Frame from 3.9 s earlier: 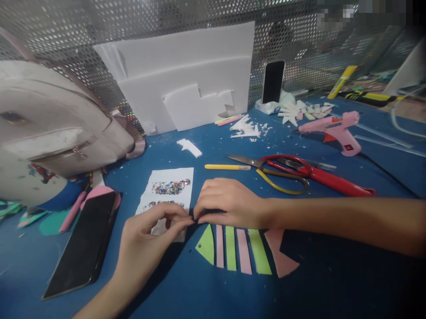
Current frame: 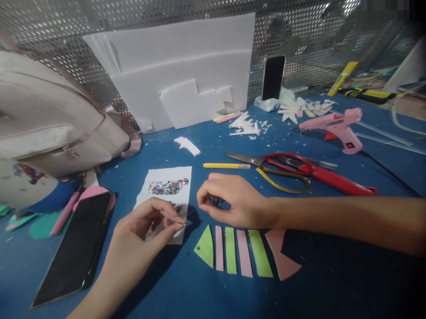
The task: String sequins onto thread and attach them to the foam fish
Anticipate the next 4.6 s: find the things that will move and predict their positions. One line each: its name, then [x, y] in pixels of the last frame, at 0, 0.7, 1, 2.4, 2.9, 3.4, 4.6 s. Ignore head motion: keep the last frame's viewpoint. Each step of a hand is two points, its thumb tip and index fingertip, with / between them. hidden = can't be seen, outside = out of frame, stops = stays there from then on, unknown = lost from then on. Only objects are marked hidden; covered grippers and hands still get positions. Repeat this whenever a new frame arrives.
thin clear thread: [192, 213] [193, 212] [193, 212] [192, 213] [191, 218] [196, 224] [208, 199]
small shiny sequin: [184, 223] [184, 222] [184, 222] [183, 221] [181, 219] [195, 228] hidden
left hand: [178, 220]/[172, 220] [177, 218]/[168, 218] [175, 219]/[168, 218] [177, 219]/[170, 220] [177, 220]/[174, 222] [191, 225]/[187, 230] [198, 209]/[196, 212]
right hand: [205, 206]/[205, 209] [205, 205]/[205, 209] [205, 205]/[205, 209] [205, 207]/[204, 210] [203, 214]/[204, 218] [198, 224]/[199, 221] [211, 187]/[212, 188]

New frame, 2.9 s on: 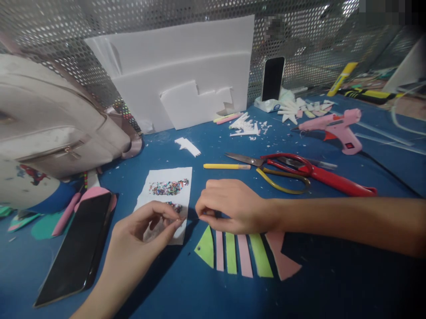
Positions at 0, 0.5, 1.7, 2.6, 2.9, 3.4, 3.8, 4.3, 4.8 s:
thin clear thread: [192, 219] [197, 225] [208, 199] [199, 215] [199, 204] [199, 203] [198, 214] [201, 212] [201, 209]
small shiny sequin: [182, 220] [196, 228] hidden hidden hidden hidden hidden hidden hidden
left hand: [178, 220]/[174, 222] [192, 226]/[188, 230] [199, 209]/[197, 212] [191, 218]/[190, 221] [191, 215]/[190, 219] [191, 212]/[189, 216] [190, 215]/[190, 219] [192, 216]/[189, 216] [188, 212]/[186, 209]
right hand: [204, 214]/[205, 219] [199, 224]/[199, 222] [211, 188]/[213, 189] [201, 214]/[202, 213] [202, 196]/[203, 199] [204, 191]/[199, 192] [202, 216]/[201, 214] [206, 205]/[209, 211] [211, 205]/[218, 210]

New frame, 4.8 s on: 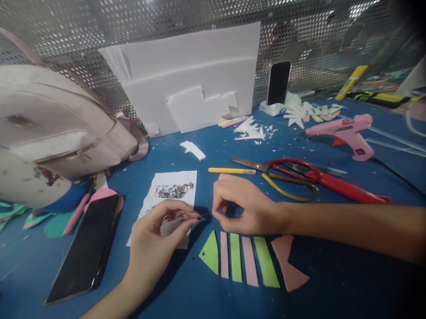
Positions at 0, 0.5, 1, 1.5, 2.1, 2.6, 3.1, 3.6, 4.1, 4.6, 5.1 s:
thin clear thread: [206, 214] [207, 214] [207, 216] [208, 219] [205, 225] [209, 211] [205, 221] [204, 210] stops
left hand: [194, 216]/[192, 214] [194, 216]/[192, 214] [195, 218]/[194, 217] [196, 220]/[199, 219] [201, 222]/[196, 225] [196, 225]/[205, 234] [196, 221]/[202, 228] [171, 198]/[177, 204] [181, 216]/[188, 223] [177, 225]/[178, 229] [173, 220]/[175, 226]
right hand: [217, 210]/[224, 216] [219, 210]/[225, 216] [219, 212]/[224, 219] [216, 215]/[220, 221] [208, 220]/[208, 223] [216, 198]/[216, 196] [209, 219]/[204, 220] [210, 205]/[209, 209] stops

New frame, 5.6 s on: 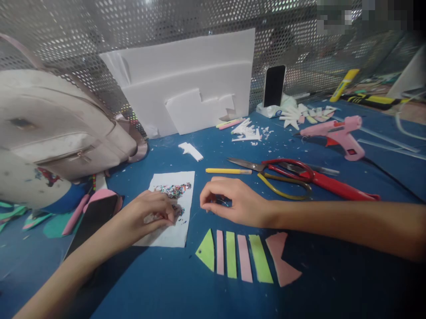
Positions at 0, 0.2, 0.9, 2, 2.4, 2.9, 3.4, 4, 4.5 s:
small shiny sequin: hidden [174, 213] [189, 216] stops
left hand: [172, 219]/[173, 225] [171, 212]/[171, 216] [184, 215]/[184, 211] stops

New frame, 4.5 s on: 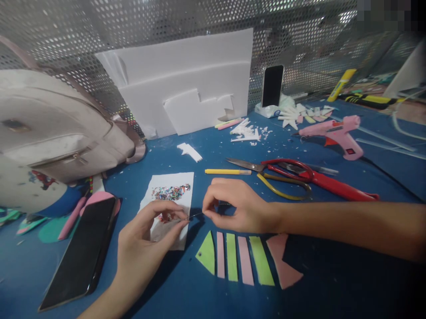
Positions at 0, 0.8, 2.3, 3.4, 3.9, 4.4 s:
thin clear thread: [196, 214] [195, 217] [201, 229] [200, 223] [199, 225] [199, 221]
small shiny sequin: [188, 221] [187, 220] [201, 231] hidden hidden hidden
left hand: [182, 219]/[181, 212] [180, 219]/[178, 210] [195, 230]/[191, 230] [186, 227]/[185, 224] [186, 230]/[184, 222] [184, 228]/[182, 218]
right hand: [208, 211]/[211, 216] [209, 215]/[210, 219] [203, 225]/[202, 228] [209, 218]/[204, 221] [207, 221]/[209, 222] [212, 216]/[213, 219]

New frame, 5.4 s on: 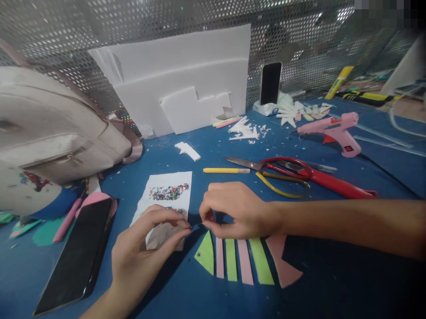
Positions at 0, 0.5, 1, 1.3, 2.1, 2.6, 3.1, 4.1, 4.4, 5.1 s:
thin clear thread: [197, 225] [199, 232] [196, 214] [194, 208] [195, 213] stops
small dark sequin: hidden hidden [188, 259] [188, 259] [190, 257] [189, 243] hidden hidden hidden hidden
left hand: [184, 229]/[182, 221] [194, 228]/[189, 225] [183, 225]/[179, 233] [179, 219]/[174, 223] [195, 254]/[188, 252] [190, 240]/[185, 244] [169, 210]/[172, 210] [163, 258]/[161, 267] [165, 261]/[161, 273] [182, 225]/[181, 221]
right hand: [207, 220]/[209, 224] [200, 228]/[198, 229] [211, 207]/[208, 205] [210, 202]/[207, 200] [203, 208]/[203, 212] stops

